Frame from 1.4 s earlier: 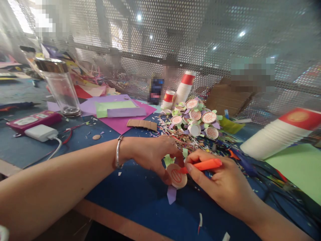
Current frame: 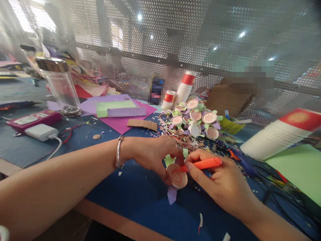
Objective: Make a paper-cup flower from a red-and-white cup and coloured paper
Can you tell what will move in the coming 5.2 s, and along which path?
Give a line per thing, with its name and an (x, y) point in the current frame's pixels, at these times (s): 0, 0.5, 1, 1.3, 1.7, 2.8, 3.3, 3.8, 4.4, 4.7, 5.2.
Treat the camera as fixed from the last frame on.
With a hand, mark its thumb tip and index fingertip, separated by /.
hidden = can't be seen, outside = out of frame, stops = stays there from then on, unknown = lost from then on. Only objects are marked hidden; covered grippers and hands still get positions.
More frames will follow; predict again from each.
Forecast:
right hand: (188, 163)/(188, 171) (186, 169)/(186, 179) (190, 162)/(191, 173) (190, 163)/(191, 172) (187, 169)/(188, 179) (188, 170)/(190, 180) (191, 164)/(192, 175) (186, 168)/(188, 178) (188, 162)/(187, 171) (187, 163)/(187, 170) (186, 164)/(186, 172)

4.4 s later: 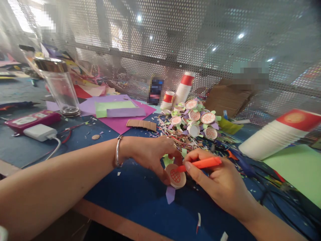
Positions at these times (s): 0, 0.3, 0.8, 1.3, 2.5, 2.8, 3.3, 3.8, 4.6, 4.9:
right hand: (186, 162)/(186, 171) (185, 163)/(186, 170) (184, 164)/(184, 172) (184, 162)/(183, 168) (188, 163)/(186, 169) (189, 164)/(189, 173) (192, 164)/(191, 171) (188, 164)/(192, 176) (187, 164)/(194, 176) (186, 164)/(191, 177)

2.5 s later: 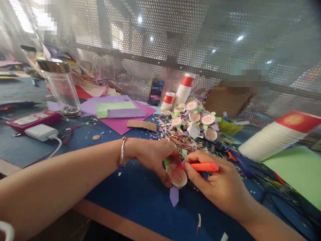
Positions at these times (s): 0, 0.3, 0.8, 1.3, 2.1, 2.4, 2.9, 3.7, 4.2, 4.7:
orange marker pen: (198, 167) (201, 168) (201, 168) (201, 168) (198, 166) (197, 167) (195, 170) (194, 168) (192, 166) (193, 163)
right hand: (188, 164)/(187, 170) (190, 165)/(190, 173) (192, 165)/(191, 172) (189, 164)/(192, 176) (188, 164)/(194, 177) (187, 165)/(192, 178) (184, 167)/(189, 180) (184, 166)/(188, 178) (181, 163)/(185, 176) (181, 161)/(184, 173)

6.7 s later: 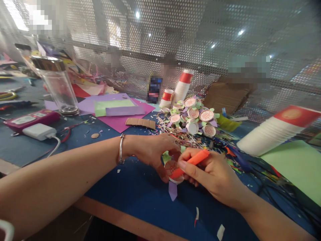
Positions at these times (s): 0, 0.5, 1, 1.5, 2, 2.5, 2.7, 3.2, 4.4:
orange marker pen: (190, 164) (191, 159) (192, 162) (195, 165) (193, 161) (209, 143) (209, 145) (226, 138) (217, 154)
paper-cup flower with purple and green petals: (174, 171) (175, 172) (174, 171) (174, 172) (174, 172) (182, 143) (186, 142) (186, 143) (186, 148)
left hand: (168, 181)/(173, 167) (168, 182)/(178, 166) (169, 186)/(174, 165) (167, 183)/(175, 165) (169, 186)/(174, 167) (182, 152)/(184, 134) (185, 153)/(190, 129) (185, 145)/(181, 132) (187, 152)/(184, 139)
right hand: (179, 162)/(183, 173) (181, 158)/(182, 167) (183, 160)/(181, 164) (185, 163)/(189, 172) (181, 158)/(186, 171) (196, 139)/(194, 132) (193, 140)/(192, 135) (210, 136)/(205, 126) (203, 149)/(201, 148)

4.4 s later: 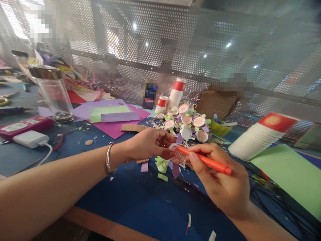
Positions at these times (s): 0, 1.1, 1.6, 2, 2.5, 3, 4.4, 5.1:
left hand: (178, 158)/(176, 145) (176, 157)/(176, 146) (177, 158)/(178, 149) (177, 157)/(178, 147) (176, 159)/(179, 149) (176, 152)/(180, 145) (175, 152)/(178, 143) (174, 149)/(177, 140)
right hand: (192, 155)/(189, 154) (195, 154)/(192, 154) (192, 157)/(190, 157) (193, 158)/(189, 158) (193, 158)/(190, 157) (192, 158)/(189, 158) (190, 160)/(187, 161) (192, 160)/(188, 162)

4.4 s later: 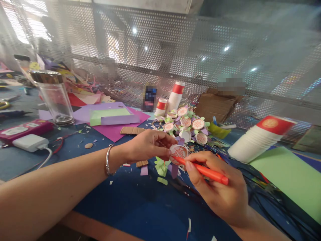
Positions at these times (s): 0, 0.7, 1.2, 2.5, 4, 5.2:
orange marker pen: (201, 169) (202, 170) (204, 168) (204, 168) (207, 168) (210, 167)
paper-cup flower with purple and green petals: (179, 154) (178, 152) (178, 150) (177, 149) (177, 146) (176, 146)
left hand: (174, 155)/(177, 147) (174, 152)/(177, 144) (173, 151)/(177, 142) (172, 150)/(174, 140) (173, 148)/(175, 139) (171, 147)/(174, 137)
right hand: (190, 163)/(187, 165) (191, 164)/(188, 165) (193, 161)/(190, 162) (193, 162)/(191, 163) (196, 161)/(193, 164) (199, 158)/(196, 161)

